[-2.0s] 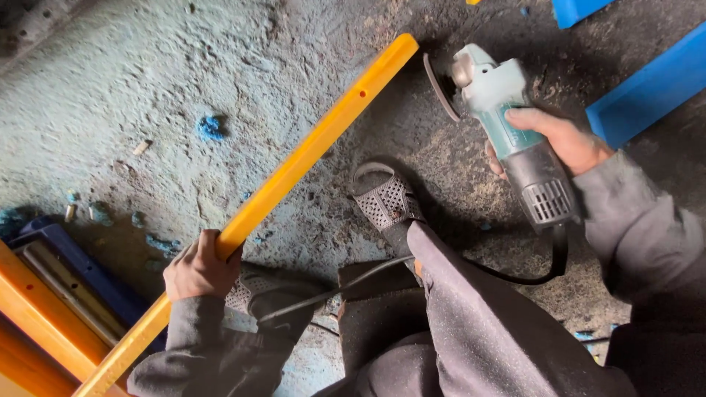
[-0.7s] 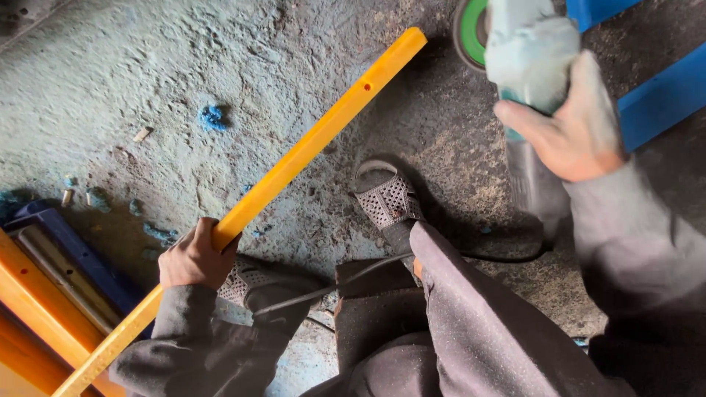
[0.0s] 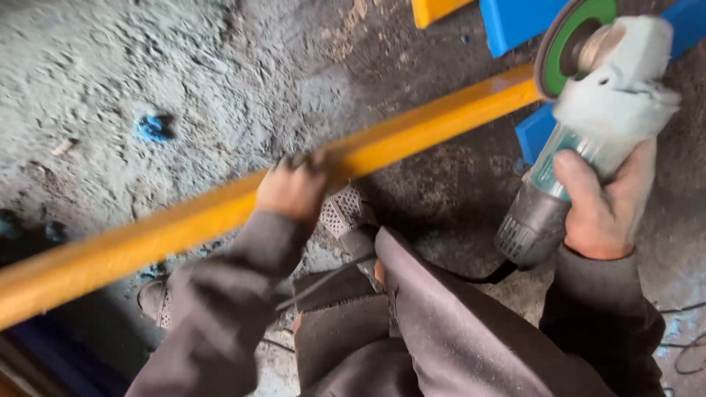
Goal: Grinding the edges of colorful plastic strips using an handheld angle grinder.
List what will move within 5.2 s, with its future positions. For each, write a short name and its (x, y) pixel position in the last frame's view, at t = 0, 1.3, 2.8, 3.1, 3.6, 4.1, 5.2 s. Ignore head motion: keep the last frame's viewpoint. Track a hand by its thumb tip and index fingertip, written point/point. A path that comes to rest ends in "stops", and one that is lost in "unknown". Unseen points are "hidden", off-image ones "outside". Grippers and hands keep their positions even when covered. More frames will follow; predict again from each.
long yellow plastic strip: (314, 171) (378, 114) (414, 125) (417, 125) (392, 141) (381, 139) (384, 153)
teal and gray angle grinder: (590, 138) (598, 109) (528, 155) (354, 213) (514, 167) (368, 212) (380, 233)
left hand: (310, 187)/(318, 160) (250, 180)/(247, 163) (187, 219)/(180, 216) (199, 223)/(191, 210) (199, 228)/(189, 221) (201, 225)/(188, 219) (202, 223)/(192, 220)
right hand: (561, 167)/(614, 109) (577, 114)/(617, 88) (493, 169)/(550, 148) (362, 243)/(391, 193) (479, 196)/(534, 168) (367, 256)/(395, 210) (373, 269)/(398, 218)

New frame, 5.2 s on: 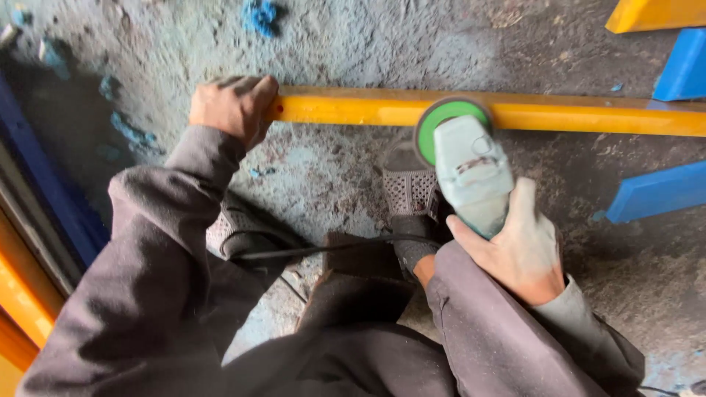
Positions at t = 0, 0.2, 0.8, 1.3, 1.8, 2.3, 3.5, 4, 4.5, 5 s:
long yellow plastic strip: (502, 112) (499, 105) (531, 101) (516, 92) (492, 86) (479, 90) (437, 123) (362, 121) (354, 127) (366, 124)
teal and gray angle grinder: (477, 187) (442, 172) (460, 170) (658, 186) (629, 160) (615, 146) (345, 173) (468, 145) (468, 160) (315, 171)
left hand: (273, 96)/(265, 88) (274, 95)/(263, 88) (274, 100)/(272, 86) (278, 93)/(269, 84) (270, 99)/(255, 92) (270, 96)/(258, 83) (239, 122)/(242, 91) (253, 122)/(234, 98) (248, 119)/(228, 100) (249, 118)/(226, 96)
right hand: (450, 220)/(504, 181) (437, 208)/(487, 175) (456, 209)/(510, 177) (609, 194)/(678, 188) (584, 181)/(660, 176) (578, 183)/(644, 166) (356, 215)/(371, 148) (444, 190)/(483, 131) (450, 208)/(484, 157) (330, 214)/(337, 154)

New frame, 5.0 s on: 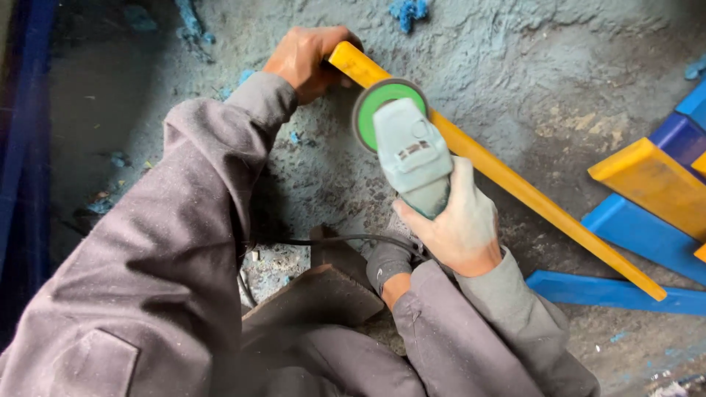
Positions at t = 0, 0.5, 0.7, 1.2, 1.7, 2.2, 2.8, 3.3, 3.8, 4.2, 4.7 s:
long yellow plastic strip: (480, 160) (479, 170) (487, 181) (491, 182) (457, 156) (497, 182) (506, 199) (623, 253) stops
teal and gray angle grinder: (415, 165) (395, 164) (440, 192) (388, 144) (496, 218) (475, 156) (573, 281) outside outside outside outside
left hand: (349, 81)/(355, 51) (347, 82)/(352, 57) (345, 83)/(353, 55) (343, 81)/(349, 57) (345, 88)/(352, 54) (351, 69)/(360, 47) (370, 86)/(383, 44) (599, 381)/outside (629, 331)/(677, 251) (591, 261)/(593, 228) (362, 14)/outside
right hand: (398, 206)/(446, 165) (392, 209)/(433, 160) (426, 229)/(466, 194) (385, 185)/(432, 145) (468, 237)/(508, 210) (402, 186)/(451, 143) (518, 268)/(541, 268) outside outside outside (576, 279)/(612, 236)

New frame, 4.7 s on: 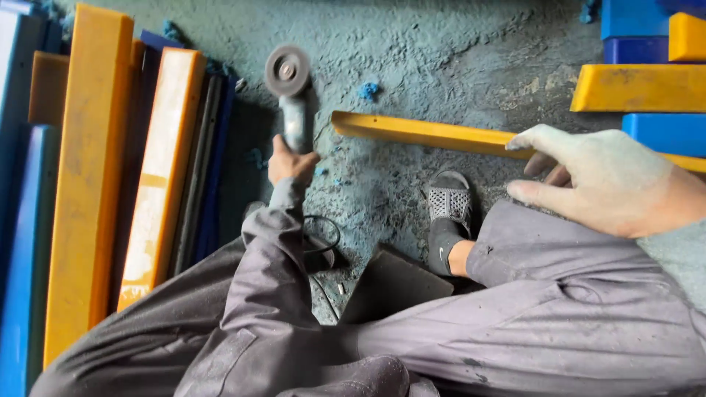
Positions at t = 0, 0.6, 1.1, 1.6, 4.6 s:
long yellow plastic strip: (496, 142) (496, 142) (496, 142) (539, 133) outside
left hand: (315, 154)/(288, 143) (316, 162)/(282, 151) (327, 149)/(305, 126) (327, 123)/(317, 112) (314, 111)/(315, 111)
right hand: (514, 191)/(524, 146) (531, 228)/(539, 182) (517, 203)/(524, 149) (555, 180)/(568, 124) (615, 165)/(603, 149)

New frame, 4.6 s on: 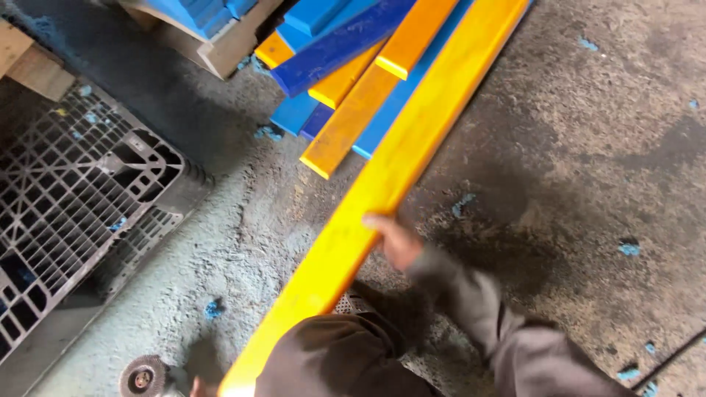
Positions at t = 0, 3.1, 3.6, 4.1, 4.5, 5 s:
long yellow plastic strip: (381, 187) hidden hidden outside stops
left hand: (184, 361)/(195, 350) outside outside outside outside outside
right hand: (369, 216)/(360, 207) (303, 301)/(277, 295) outside outside outside outside/(277, 376)

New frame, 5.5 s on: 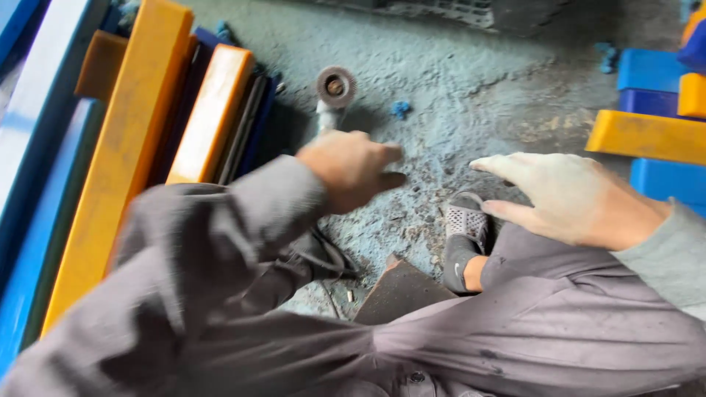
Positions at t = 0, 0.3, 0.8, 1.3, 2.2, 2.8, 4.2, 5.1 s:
teal and gray angle grinder: (330, 110) (330, 110) (330, 110) (330, 110) (330, 110) (330, 110) (364, 177) (459, 214)
left hand: (401, 181)/(382, 172) (531, 230)/(554, 208) unknown
right hand: (484, 212)/(474, 161) (510, 237)/(500, 199) (505, 246)/(491, 202) (516, 235)/(497, 191) (487, 238)/(463, 199) (490, 234)/(469, 186) (422, 210)/(409, 211) (488, 226)/(473, 232)

